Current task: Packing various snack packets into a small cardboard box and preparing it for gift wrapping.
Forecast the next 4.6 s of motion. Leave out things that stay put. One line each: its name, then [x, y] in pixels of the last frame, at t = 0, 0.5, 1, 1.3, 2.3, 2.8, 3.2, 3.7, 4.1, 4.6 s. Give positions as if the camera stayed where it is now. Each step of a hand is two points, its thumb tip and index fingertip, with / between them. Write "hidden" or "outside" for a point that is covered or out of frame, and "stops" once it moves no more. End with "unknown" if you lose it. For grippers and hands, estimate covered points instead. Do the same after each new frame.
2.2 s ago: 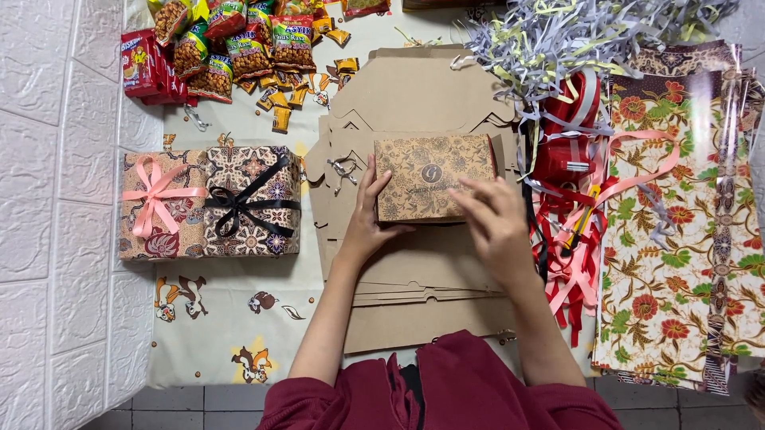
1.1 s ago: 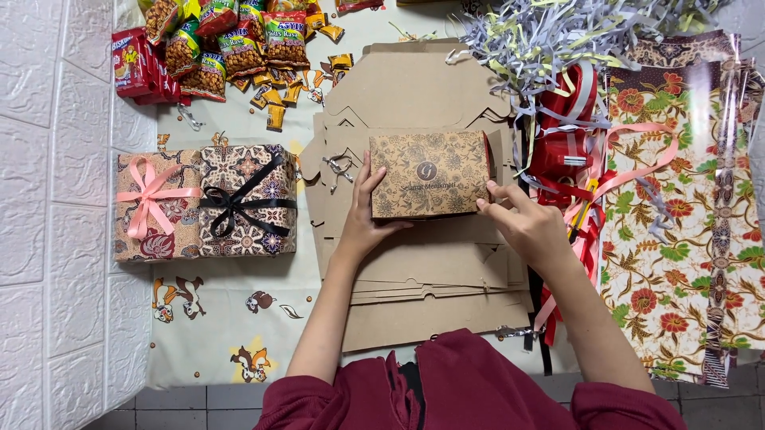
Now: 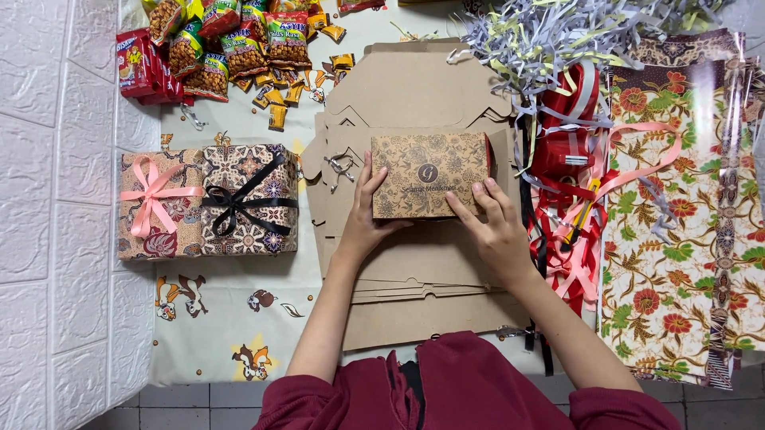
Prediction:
left hand: [417, 225]/[387, 167] [414, 224]/[407, 194] stops
right hand: [463, 215]/[449, 196] [450, 230]/[454, 195] [477, 172]/[494, 177] [479, 170]/[486, 177] [481, 173]/[488, 144] [478, 213]/[477, 201] [482, 209]/[483, 208] [446, 233]/[446, 203] [459, 210]/[452, 204] [460, 204]/[458, 207]

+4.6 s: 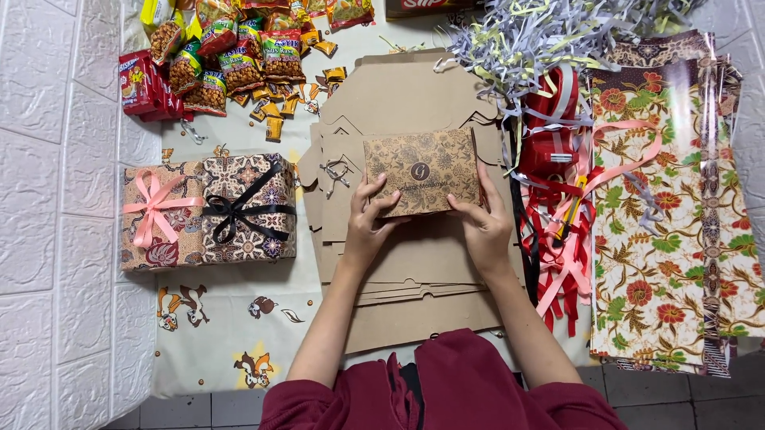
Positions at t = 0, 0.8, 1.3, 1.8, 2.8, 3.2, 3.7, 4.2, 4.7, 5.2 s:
brown patterned cardboard box: [422, 172] [420, 157] [419, 145] stops
left hand: [407, 219]/[397, 196] [405, 205]/[396, 184] [406, 193]/[397, 168] stops
right hand: [453, 202]/[451, 205] [453, 189]/[452, 193] [452, 178]/[449, 172] [569, 137]/[573, 143] [555, 167]/[555, 178] [559, 162]/[553, 172] [561, 169]/[557, 177] [510, 204]/[513, 190] [477, 197]/[479, 193] [434, 191]/[437, 192]

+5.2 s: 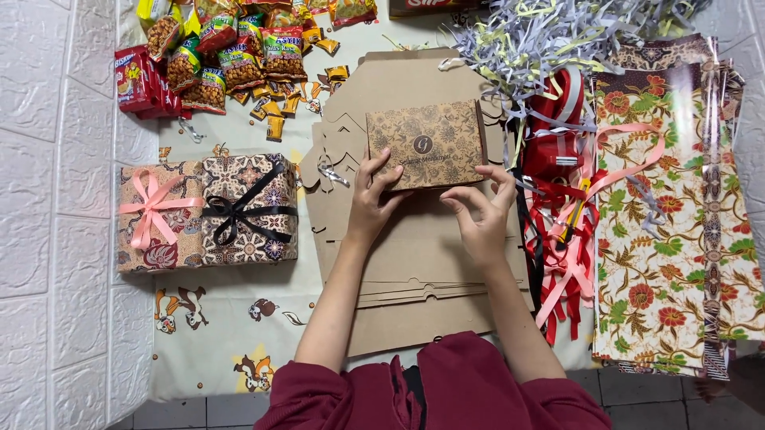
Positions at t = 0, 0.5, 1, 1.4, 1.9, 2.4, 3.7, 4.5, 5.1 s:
left hand: [409, 194]/[403, 172] [409, 195]/[402, 173] [411, 194]/[403, 172] [411, 194]/[403, 172] [413, 194]/[404, 172] [413, 195]/[404, 172] [396, 192]/[356, 143] [412, 188]/[380, 144] [412, 187]/[380, 144]
right hand: [444, 195]/[447, 197] [441, 199]/[452, 177] [434, 191]/[438, 192] [430, 185]/[437, 185] [430, 186]/[457, 163] [429, 191]/[431, 177] [451, 192]/[498, 158] [440, 177]/[477, 136] [398, 130]/[397, 98]

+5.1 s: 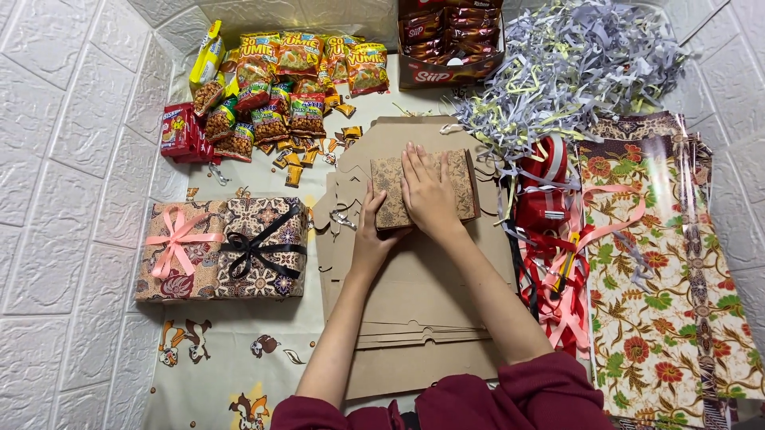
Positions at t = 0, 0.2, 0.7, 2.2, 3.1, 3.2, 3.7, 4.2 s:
floral wrapping paper sheet with white back: [639, 269] [639, 269] [639, 269] [752, 266] [520, 204] stops
left hand: [412, 231]/[384, 191] [412, 230]/[385, 192] [413, 231]/[369, 186] [484, 273]/[500, 264] [368, 247]/[365, 229] [368, 245]/[361, 226] [392, 225]/[364, 197] [386, 208]/[363, 185]
right hand: [400, 180]/[400, 154] [400, 181]/[403, 155] [452, 186]/[453, 160] outside [555, 269]/[571, 258] [557, 265]/[575, 253] [448, 272]/[444, 251] [454, 260]/[455, 235]

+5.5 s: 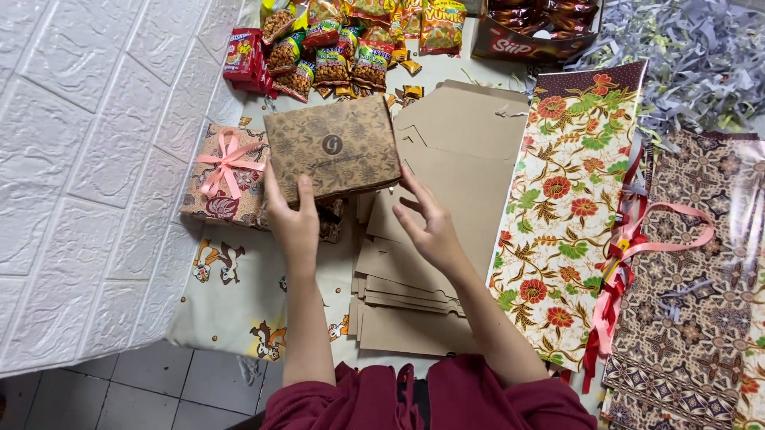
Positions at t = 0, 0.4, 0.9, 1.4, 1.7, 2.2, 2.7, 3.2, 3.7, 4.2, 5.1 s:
brown patterned cardboard box: [332, 148] [301, 150] stops
floral wrapping paper sheet with white back: [562, 209] [562, 209] [562, 209] [554, 206] [560, 207] [509, 201] [479, 203] [475, 210] [477, 211] [471, 208] [471, 209]
left hand: [300, 177]/[266, 158] [273, 176]/[227, 155] [394, 198]/[408, 188] [478, 240]/[492, 224] [489, 230]/[493, 218] [484, 216]/[477, 196] [399, 196]/[401, 181] [389, 209]/[380, 179] [461, 202]/[472, 180] [467, 206]/[472, 181] [462, 195]/[466, 168]
right hand: [396, 209]/[404, 168] [365, 201]/[371, 160] [440, 207]/[463, 168] [494, 241]/[530, 214] [522, 242]/[520, 242] [478, 238]/[490, 243] [539, 230]/[550, 239] [547, 254]/[556, 262] [481, 213]/[479, 190] [473, 199]/[474, 179] [468, 199]/[477, 175]

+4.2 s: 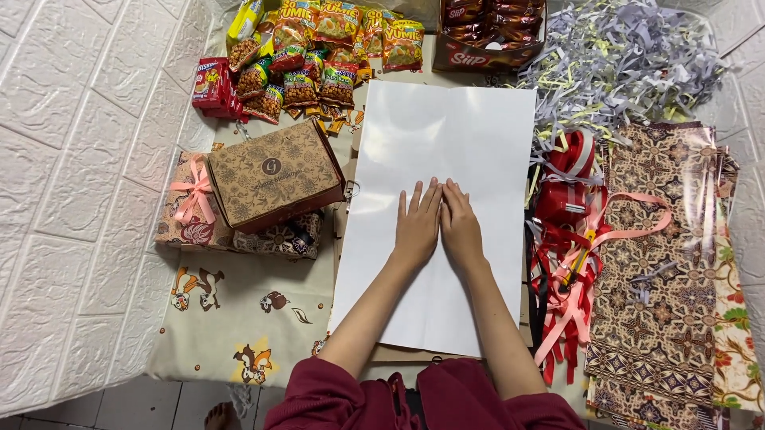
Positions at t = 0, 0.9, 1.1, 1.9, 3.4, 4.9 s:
brown patterned cardboard box: [274, 172] [274, 172] [274, 172] [274, 172] [440, 182] [446, 195]
left hand: [438, 212]/[441, 187] [433, 201]/[434, 176] [433, 202]/[434, 176] [243, 187]/[228, 165] [399, 192]/[387, 167] [420, 233]/[394, 190]
right hand: [443, 204]/[442, 185] [439, 204]/[446, 181] [437, 228]/[444, 203] [360, 189]/[362, 165] [472, 201]/[492, 178] [458, 236]/[472, 190]

